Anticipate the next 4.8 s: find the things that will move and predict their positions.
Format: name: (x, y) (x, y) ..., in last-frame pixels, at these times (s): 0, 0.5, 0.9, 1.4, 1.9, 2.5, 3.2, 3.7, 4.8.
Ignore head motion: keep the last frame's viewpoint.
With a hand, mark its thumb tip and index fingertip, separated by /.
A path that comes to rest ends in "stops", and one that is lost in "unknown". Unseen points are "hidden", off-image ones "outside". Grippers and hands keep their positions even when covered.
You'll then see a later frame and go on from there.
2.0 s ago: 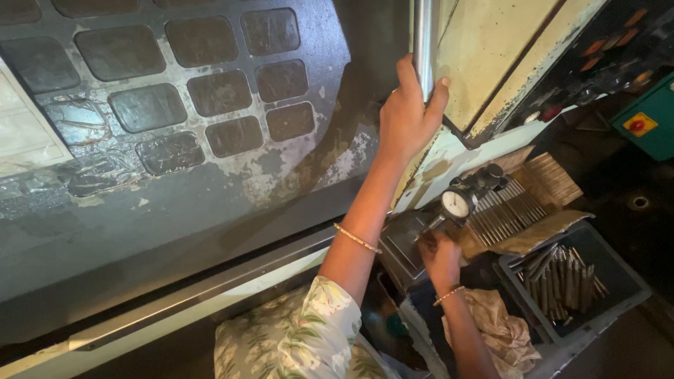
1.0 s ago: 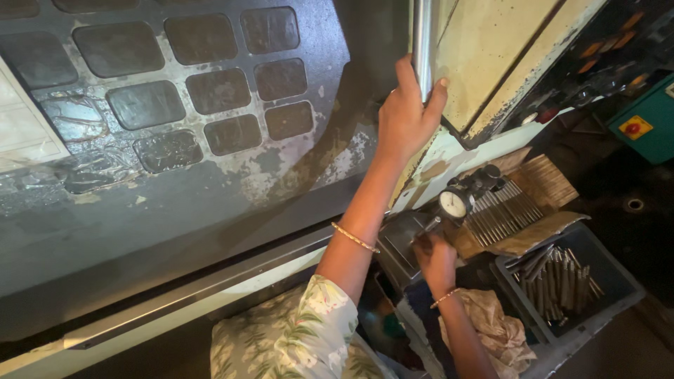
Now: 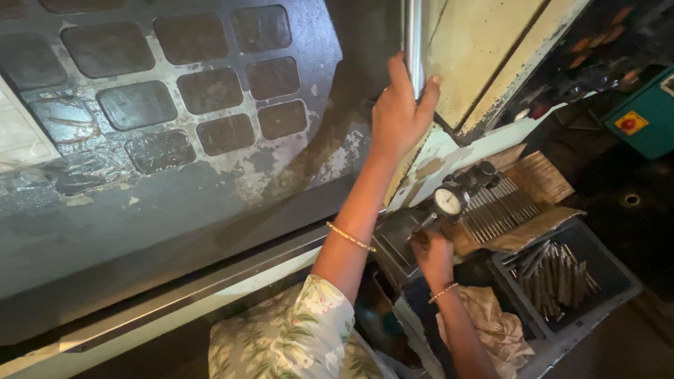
shiny machined steel pin: (424, 224) (452, 235) (482, 305) (520, 329) (510, 317) (440, 302) (420, 309) (426, 314) (494, 291)
slotted metal gauge plate: hidden hidden hidden hidden hidden (413, 291) (419, 309) (433, 314) (475, 293)
crumpled beige rag: (489, 327) (489, 327) (489, 327) (515, 347) (513, 339) (511, 350) stops
left hand: (434, 79)/(406, 56) (437, 77)/(405, 50) (443, 80)/(414, 52) (480, 281)/(479, 275) (459, 298)/(454, 294) (399, 270)/(410, 281) (408, 280)/(414, 294) (425, 287)/(424, 304) (418, 305)/(412, 301)
right hand: (412, 241)/(416, 233) (439, 247)/(444, 240) (479, 309)/(481, 300) (513, 327)/(507, 326) (498, 319)/(496, 313) (443, 311)/(441, 299) (427, 319)/(425, 309) (430, 325)/(430, 326) (475, 295)/(491, 297)

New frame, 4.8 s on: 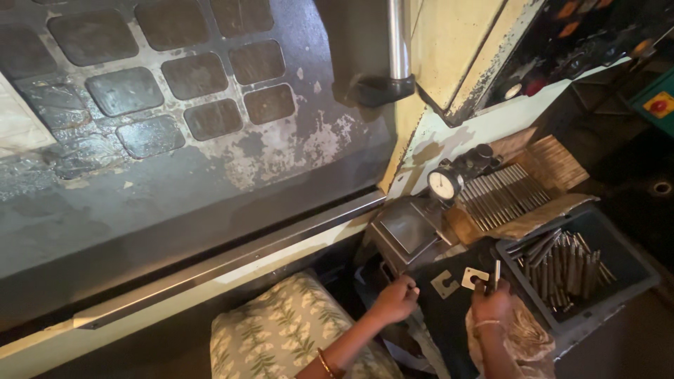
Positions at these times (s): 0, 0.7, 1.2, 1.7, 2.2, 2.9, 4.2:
shiny machined steel pin: (496, 277) (452, 281) (409, 267) (384, 283) (381, 285) (387, 287) (470, 277)
notched square metal gauge plate: (444, 284) (439, 296) (395, 286) (378, 285) (379, 285) (389, 286) (452, 287)
left hand: (416, 291)/(411, 288) (410, 290)/(410, 282) (380, 267)/(395, 277) (369, 254)/(383, 271) (371, 254)/(384, 274) (381, 259)/(393, 276) (411, 273)/(405, 257)
right hand: (476, 281)/(494, 283) (436, 290)/(449, 284) (414, 285)/(412, 272) (395, 292)/(401, 280) (394, 294)/(396, 284) (402, 292)/(401, 295) (451, 281)/(454, 277)

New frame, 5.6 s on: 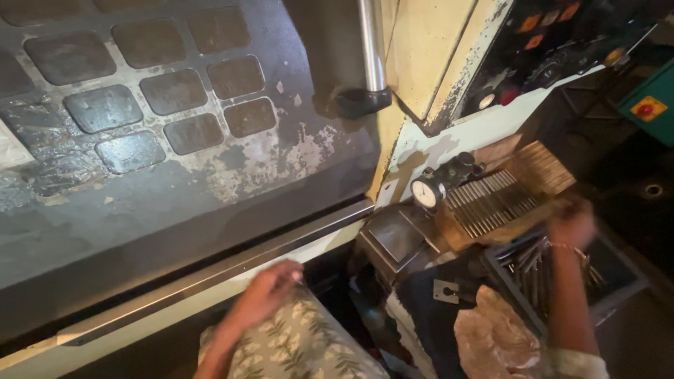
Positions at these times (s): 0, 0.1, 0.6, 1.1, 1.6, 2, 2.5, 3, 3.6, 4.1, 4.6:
dull steel rod with bright tip: hidden hidden hidden hidden (353, 80) (308, 29) (305, 42) stops
left hand: (299, 279)/(301, 272) (285, 254)/(288, 244) (271, 224)/(272, 214) (193, 186)/(152, 166) (249, 115)/(227, 91) (243, 124)/(231, 109) (245, 132)/(234, 103) (266, 122)/(238, 81) (264, 124)/(237, 91) (260, 122)/(233, 85) (260, 120)/(241, 82)
right hand: (548, 203)/(566, 199) (569, 248)/(590, 252) (542, 254)/(555, 253) (449, 183)/(458, 172) (312, 98)/(317, 96) (290, 39)/(289, 30) (289, 47)/(295, 43) stops

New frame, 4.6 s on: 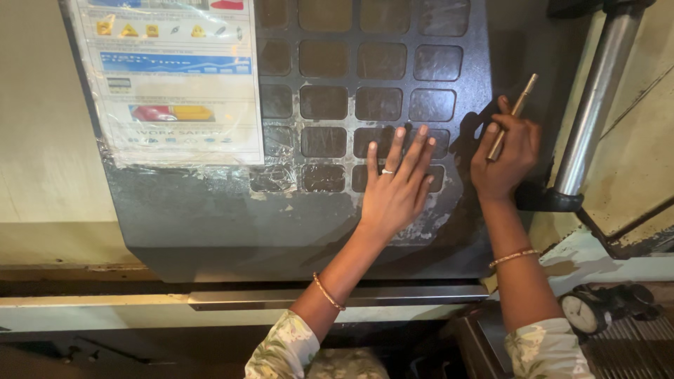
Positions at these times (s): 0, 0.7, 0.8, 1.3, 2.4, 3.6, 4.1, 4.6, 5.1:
dull steel rod with bright tip: (513, 117) (510, 119) (506, 121) (497, 125) (490, 138) (486, 145) (491, 140) (488, 139) (479, 148)
right hand: (493, 121)/(497, 117) (495, 118)/(521, 94) (491, 118)/(519, 92) (487, 122)/(498, 100) (484, 127)/(497, 131) (478, 131)/(492, 139) (485, 125)/(497, 124) (483, 126)/(495, 127) (475, 133)/(488, 136)

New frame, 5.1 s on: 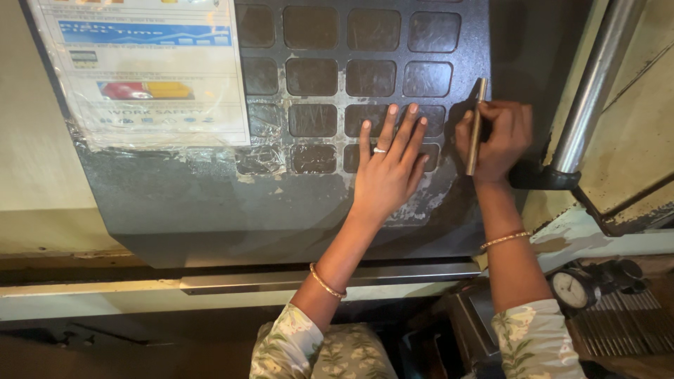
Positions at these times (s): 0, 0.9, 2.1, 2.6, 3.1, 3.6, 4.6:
right hand: (472, 110)/(485, 113) (477, 116)/(494, 121) (475, 103)/(487, 106) (478, 103)/(491, 107) (472, 112)/(486, 117) (466, 111)/(478, 112) (464, 120)/(476, 125)

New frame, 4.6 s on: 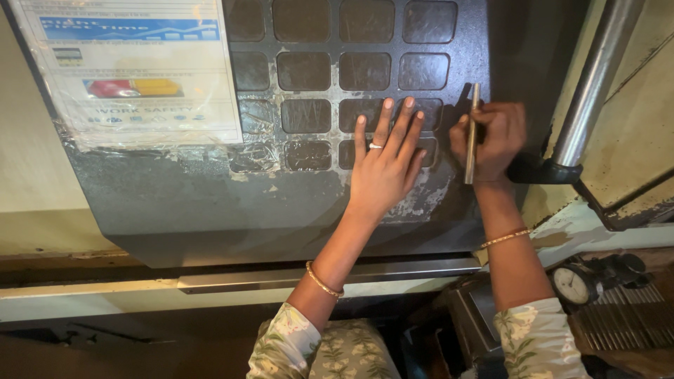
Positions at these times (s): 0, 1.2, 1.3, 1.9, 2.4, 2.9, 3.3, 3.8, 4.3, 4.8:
dull steel rod with bright tip: (473, 134) (475, 135) (475, 136) (481, 130) (483, 120) (474, 138) (472, 151) (470, 146) (478, 144) (476, 144)
right hand: (465, 114)/(478, 119) (471, 117)/(484, 121) (470, 117)/(484, 120) (473, 112)/(489, 119) (476, 101)/(491, 107) (463, 123)/(481, 123) (460, 134)/(476, 134) (462, 128)/(477, 130) (468, 127)/(483, 130) (471, 126)/(483, 130)

